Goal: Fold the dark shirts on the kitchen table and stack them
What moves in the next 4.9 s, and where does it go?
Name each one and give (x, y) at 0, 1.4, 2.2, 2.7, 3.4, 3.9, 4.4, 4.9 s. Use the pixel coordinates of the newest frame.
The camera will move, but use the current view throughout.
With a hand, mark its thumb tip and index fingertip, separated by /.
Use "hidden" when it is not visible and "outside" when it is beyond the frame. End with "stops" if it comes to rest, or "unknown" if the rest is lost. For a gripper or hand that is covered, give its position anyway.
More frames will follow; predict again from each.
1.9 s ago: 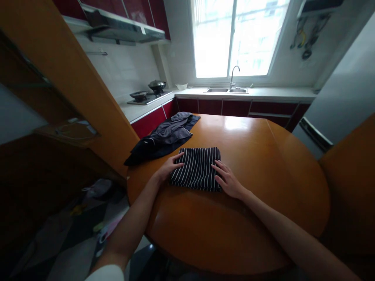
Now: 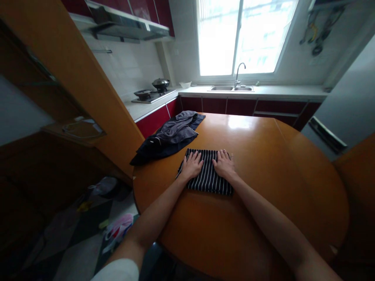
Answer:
black shirt with white stripes: (207, 171) (208, 170) (206, 173) (205, 171) (206, 170) (203, 168) (208, 165) (273, 151)
left hand: (202, 161)/(200, 154) (200, 161)/(198, 153) (199, 161)/(197, 154) (199, 160)/(198, 153) (188, 155)/(188, 149) (186, 168)/(187, 161) (193, 168)/(197, 157) (258, 153)/(257, 146)
right hand: (213, 160)/(217, 152) (226, 146)/(225, 153) (223, 144)/(223, 150) (209, 155)/(208, 151) (235, 149)/(235, 147) (208, 179)/(209, 170) (221, 177)/(220, 166) (290, 162)/(282, 154)

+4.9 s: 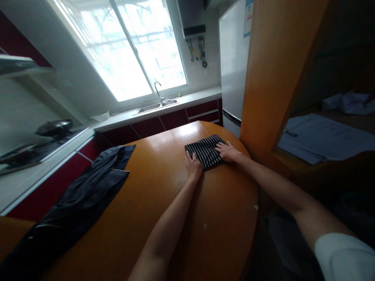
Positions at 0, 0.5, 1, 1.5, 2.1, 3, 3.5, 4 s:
black shirt with white stripes: (206, 152) (215, 148) (214, 147) (214, 140) (215, 142) (216, 138) (215, 138) (217, 141)
left hand: (196, 161)/(194, 154) (192, 155)/(192, 149) (213, 165)/(206, 155) (214, 153)/(208, 147) (192, 159)/(192, 153) (213, 152)/(210, 145) (210, 152)/(205, 146) (186, 169)/(183, 162)
right hand: (220, 155)/(214, 150) (198, 161)/(199, 156) (219, 154)/(221, 147) (221, 145)/(222, 138) (203, 167)/(200, 160) (222, 144)/(227, 139) (214, 152)/(212, 146) (199, 174)/(196, 167)

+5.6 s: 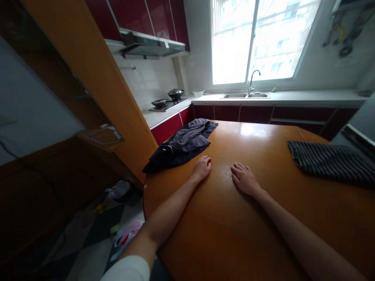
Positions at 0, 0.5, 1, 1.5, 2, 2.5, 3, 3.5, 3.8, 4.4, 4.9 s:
left hand: (208, 164)/(211, 160) (212, 163)/(215, 160) (209, 164)/(213, 161) (211, 164)/(215, 162) (219, 171)/(222, 170) (220, 175)/(225, 174) (219, 175)/(224, 174) (218, 175)/(223, 175) (217, 177)/(222, 177) (220, 179)/(226, 177) (220, 178)/(225, 177)
right hand: (232, 175)/(229, 169) (246, 175)/(245, 168) (248, 178)/(247, 171) (248, 178)/(245, 171) (248, 177)/(245, 171) (250, 177)/(245, 171) (249, 177)/(244, 172) (252, 177)/(248, 173) (250, 182)/(247, 177) stops

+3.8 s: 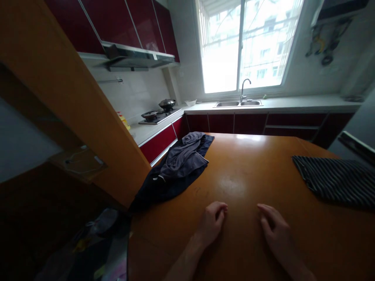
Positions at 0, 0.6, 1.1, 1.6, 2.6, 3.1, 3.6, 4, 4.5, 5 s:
dark grey polo shirt with white trim: (185, 157) (185, 157) (185, 157) (185, 157) (204, 164) (205, 161) (206, 161) (207, 165) (210, 171) (210, 176)
left hand: (222, 211)/(229, 210) (227, 214)/(233, 211) (226, 212)/(232, 209) (223, 207)/(228, 203) (229, 196)/(230, 191) (199, 173)/(196, 167) (207, 177)/(204, 171) (216, 187)/(219, 184) (205, 177)/(203, 175) (237, 218)/(242, 201)
right hand: (263, 216)/(257, 207) (262, 214)/(256, 204) (260, 214)/(255, 204) (260, 212)/(255, 202) (257, 208)/(251, 201) (234, 220)/(227, 204) (226, 238)/(218, 220) (240, 207)/(234, 201) (226, 234)/(217, 219) (246, 203)/(240, 192)

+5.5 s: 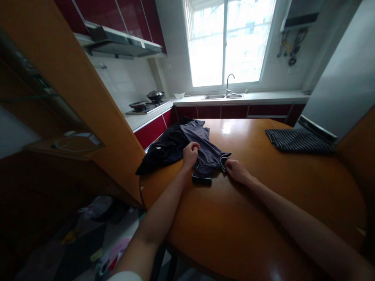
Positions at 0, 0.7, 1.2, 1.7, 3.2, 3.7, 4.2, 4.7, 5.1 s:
dark grey polo shirt with white trim: (205, 152) (213, 150) (225, 153) (226, 159) (230, 172) (230, 173) (233, 171) (233, 171) (229, 168)
left hand: (195, 148)/(200, 147) (207, 161)/(211, 158) (198, 159)/(201, 160) (205, 158)/(208, 153) (200, 159)/(199, 159) (206, 158)/(208, 155) (204, 155)/(210, 152) (202, 159)/(206, 157) (205, 152)/(205, 151)
right hand: (227, 167)/(225, 169) (241, 159)/(235, 154) (273, 159)/(272, 158) (260, 158)/(254, 154) unknown

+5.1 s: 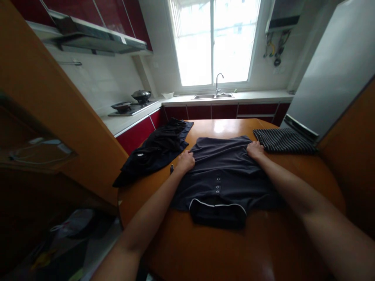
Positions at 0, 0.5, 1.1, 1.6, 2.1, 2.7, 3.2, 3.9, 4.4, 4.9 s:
dark grey polo shirt with white trim: (219, 172) (220, 172) (219, 165) (219, 157) (216, 150) (217, 148) (224, 176) stops
left hand: (193, 157)/(193, 155) (204, 145)/(202, 141) (203, 135)/(201, 132) (203, 129)/(202, 128) (199, 141)/(206, 140) (198, 174)/(201, 173) (184, 186)/(187, 182) (178, 165)/(179, 163) (172, 175)/(175, 170) (174, 173)/(175, 170)
right hand: (251, 146)/(251, 146) (244, 145)/(251, 141) (239, 135)/(245, 131) (238, 129)/(243, 126) (238, 131)/(238, 131) (242, 171)/(239, 173) (271, 220)/(276, 230) (285, 179)/(287, 181) (297, 181)/(302, 183) (285, 170)/(289, 172)

